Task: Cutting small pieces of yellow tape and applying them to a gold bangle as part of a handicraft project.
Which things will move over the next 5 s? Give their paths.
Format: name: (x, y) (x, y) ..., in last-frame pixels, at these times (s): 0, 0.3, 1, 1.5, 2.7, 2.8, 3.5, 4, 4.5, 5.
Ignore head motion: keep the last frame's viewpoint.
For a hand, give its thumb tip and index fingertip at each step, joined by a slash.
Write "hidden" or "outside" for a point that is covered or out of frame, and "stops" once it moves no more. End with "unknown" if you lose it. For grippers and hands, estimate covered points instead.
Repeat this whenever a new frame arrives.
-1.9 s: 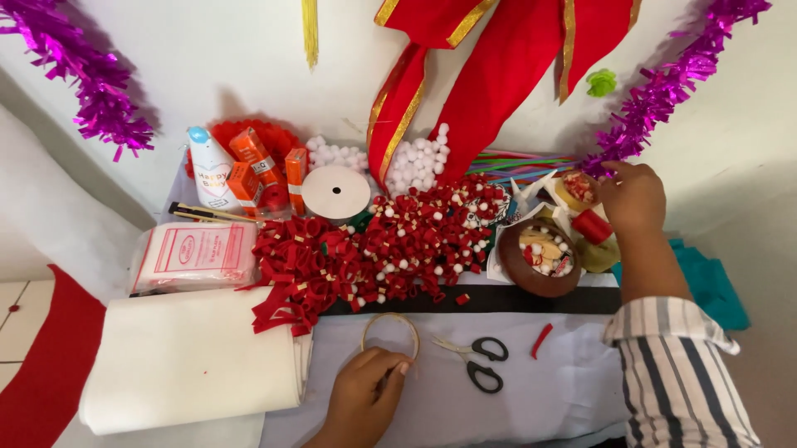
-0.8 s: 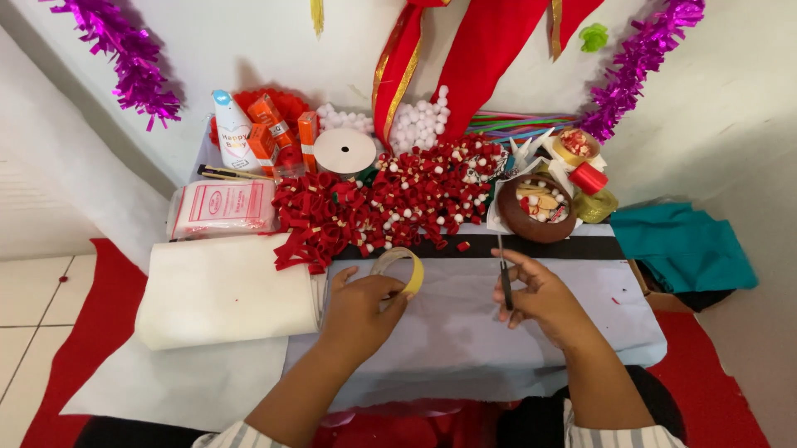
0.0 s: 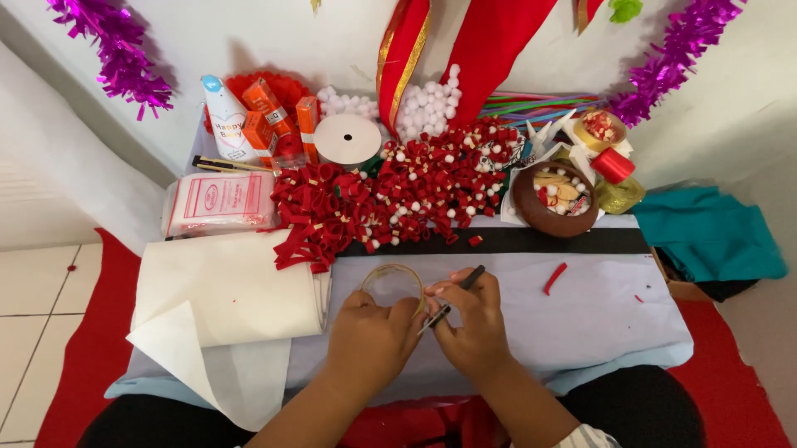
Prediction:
roll of yellow tape: (392, 290) (395, 295) (393, 294) (400, 300) (437, 341) (423, 342) (396, 318) (410, 352) (413, 355) (418, 355)
black-handled scissors: (446, 306) (443, 307) (447, 302) (441, 311) (478, 285) (505, 272) (487, 290) stops
left hand: (427, 310)/(407, 317) (417, 313)/(415, 317) (422, 317)/(404, 322) (402, 323)/(422, 316) (414, 348)/(417, 371) (390, 350)/(393, 373) (370, 274)/(390, 298) (407, 292)/(424, 323) (414, 298)/(421, 330) (416, 299)/(425, 340)
right hand: (437, 300)/(436, 292) (442, 309)/(438, 294) (443, 308)/(442, 291) (444, 317)/(437, 298) (471, 294)/(475, 269) (482, 288)/(500, 257) (487, 315)/(485, 275) (448, 326)/(446, 304) (447, 329)/(443, 308) (442, 314)/(440, 305)

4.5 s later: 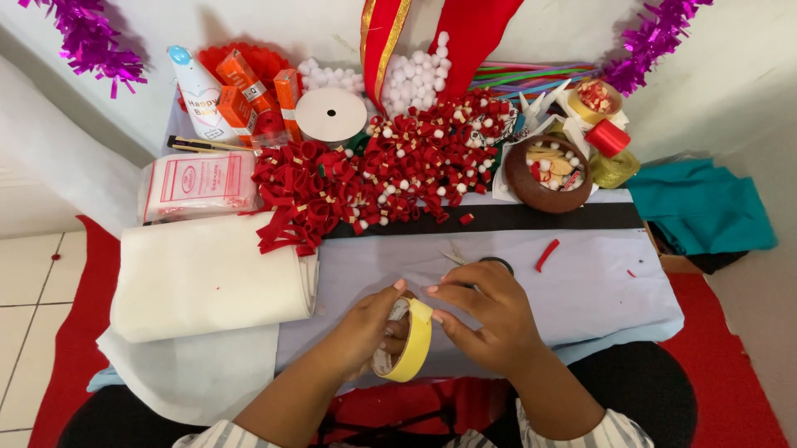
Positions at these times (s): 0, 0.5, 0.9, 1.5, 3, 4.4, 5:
roll of yellow tape: (403, 339) (408, 338) (407, 335) (423, 333) (420, 336) (440, 372) (442, 369)
left hand: (404, 281)/(412, 313) (406, 282)/(415, 323) (401, 278)/(412, 318) (423, 298)/(436, 313) (409, 303)/(422, 294) (435, 337)/(440, 337) (445, 353)/(445, 274)
right hand: (437, 313)/(432, 292) (432, 297)/(430, 288) (436, 291)/(433, 286) (447, 300)/(444, 294) (451, 310)/(445, 300) (459, 281)/(455, 278) (446, 275)/(444, 270)

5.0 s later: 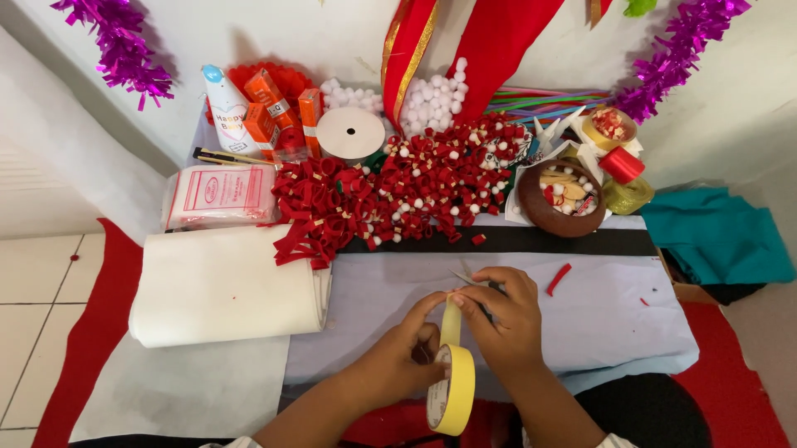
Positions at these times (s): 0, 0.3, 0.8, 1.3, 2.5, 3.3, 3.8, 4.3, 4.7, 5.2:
roll of yellow tape: (451, 388) (443, 390) (437, 375) (431, 359) (425, 347) stops
black-handled scissors: (479, 286) (479, 286) (484, 293) (486, 291) (553, 200) (617, 192) (607, 187) (497, 262) (500, 275) (485, 289)
left hand: (453, 372)/(456, 292) (446, 368)/(449, 294) (436, 349)/(435, 280) (426, 336)/(423, 270) (418, 323)/(418, 261) stops
right hand: (458, 294)/(456, 288) (451, 297)/(471, 253) (475, 292)/(475, 273) (481, 309)/(492, 284) (532, 223)/(546, 179) (595, 191)/(610, 171) (588, 185)/(601, 170) (499, 286)/(488, 254) (518, 286)/(488, 271) (504, 308)/(469, 281)

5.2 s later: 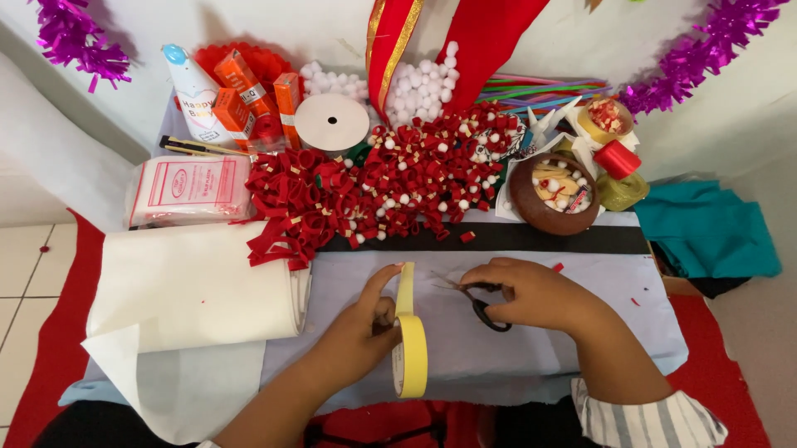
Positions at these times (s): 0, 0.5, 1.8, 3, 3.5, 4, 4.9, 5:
roll of yellow tape: (410, 355) (419, 379) (419, 384) (408, 357) (395, 295) (389, 293) stops
black-handled scissors: (473, 296) (472, 324) (461, 331) (464, 282) (482, 254) (483, 324) (491, 307) (511, 299)
piece of yellow tape: hidden hidden hidden (409, 262) (405, 255) (433, 310) (444, 309) (455, 302)
left hand: (404, 331)/(403, 266) (414, 351)/(423, 285) (413, 354)/(426, 289) (395, 335)/(398, 261) (389, 296)/(391, 255) (400, 315)/(425, 308) (395, 311)/(437, 317) (397, 313)/(441, 317)
right hand: (493, 313)/(457, 284) (484, 350)/(451, 317) (478, 344)/(438, 325) (477, 298)/(459, 271) (477, 271)/(481, 238) (444, 318)/(467, 302) (455, 302)/(486, 285) (472, 291)/(511, 277)

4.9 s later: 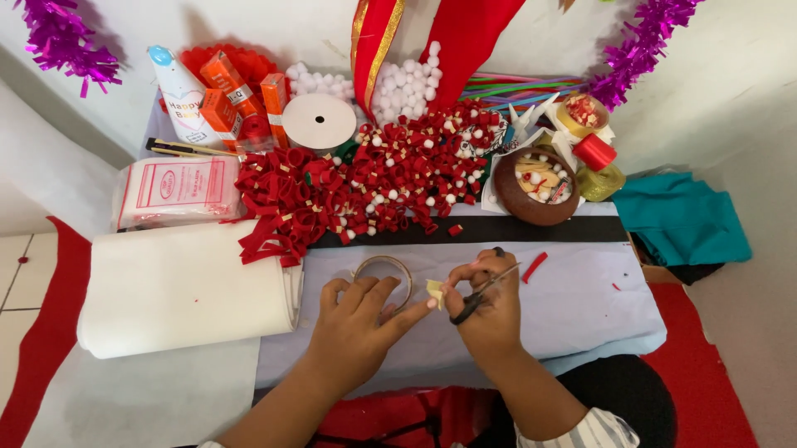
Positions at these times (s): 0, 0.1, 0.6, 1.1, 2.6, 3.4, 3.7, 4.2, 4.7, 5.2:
black-handled scissors: (481, 290) (500, 282) (480, 310) (455, 310) (404, 345) (402, 336) (403, 335) (403, 335) (402, 333) (405, 342)
piece of yellow tape: (436, 294) (446, 287) (426, 309) (411, 304) (381, 276) (384, 279) (384, 280) (384, 279) (384, 279) (366, 268)
left hand: (388, 298)/(430, 301) (391, 300)/(434, 300) (393, 306)/(409, 296) (406, 312)/(410, 297) (376, 301)/(374, 255) (382, 304)/(378, 258) (381, 305)/(377, 257) (382, 303)/(376, 257) (382, 303)/(375, 256) (364, 292)/(356, 244)
right hand: (447, 288)/(476, 269) (462, 276)/(499, 261) (433, 304)/(471, 289) (410, 315)/(443, 290) (376, 361)/(394, 342) (376, 352)/(389, 337) (378, 353)/(392, 339) (376, 352)/(395, 341) (376, 351)/(393, 340) (387, 372)/(403, 359)

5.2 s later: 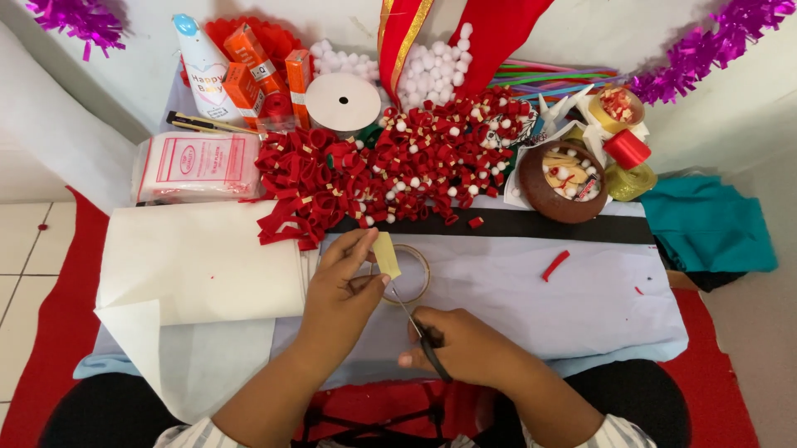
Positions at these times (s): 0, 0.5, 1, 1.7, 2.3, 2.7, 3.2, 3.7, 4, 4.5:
black-handled scissors: (421, 332) (438, 325) (434, 322) (428, 319) (427, 318) (427, 317) (427, 316) (429, 314) (416, 322) (440, 327)
piece of yellow tape: (386, 255) (406, 273) (413, 277) (414, 280) (415, 281) (414, 281) (415, 282) (386, 267) (380, 249) (362, 235)
narrow strip of yellow tape: hidden hidden hidden hidden hidden hidden hidden (420, 269) (406, 291) (389, 267)
left hand: (382, 280)/(377, 231) (400, 296)/(405, 246) (408, 303)/(410, 255) (412, 306)/(411, 256) (413, 306)/(412, 257) (413, 306)/(412, 256) (413, 306)/(411, 257) (394, 277)/(395, 250) (397, 278)/(400, 275) (379, 265)/(381, 261)
right hand: (401, 361)/(418, 350) (416, 340)/(427, 342) (410, 332)/(410, 325) (403, 332)/(400, 307) (403, 330)/(401, 310) (402, 332)/(405, 313) (399, 332)/(407, 316) (402, 331)/(419, 319) (394, 351)/(396, 306) (409, 352)/(420, 302)

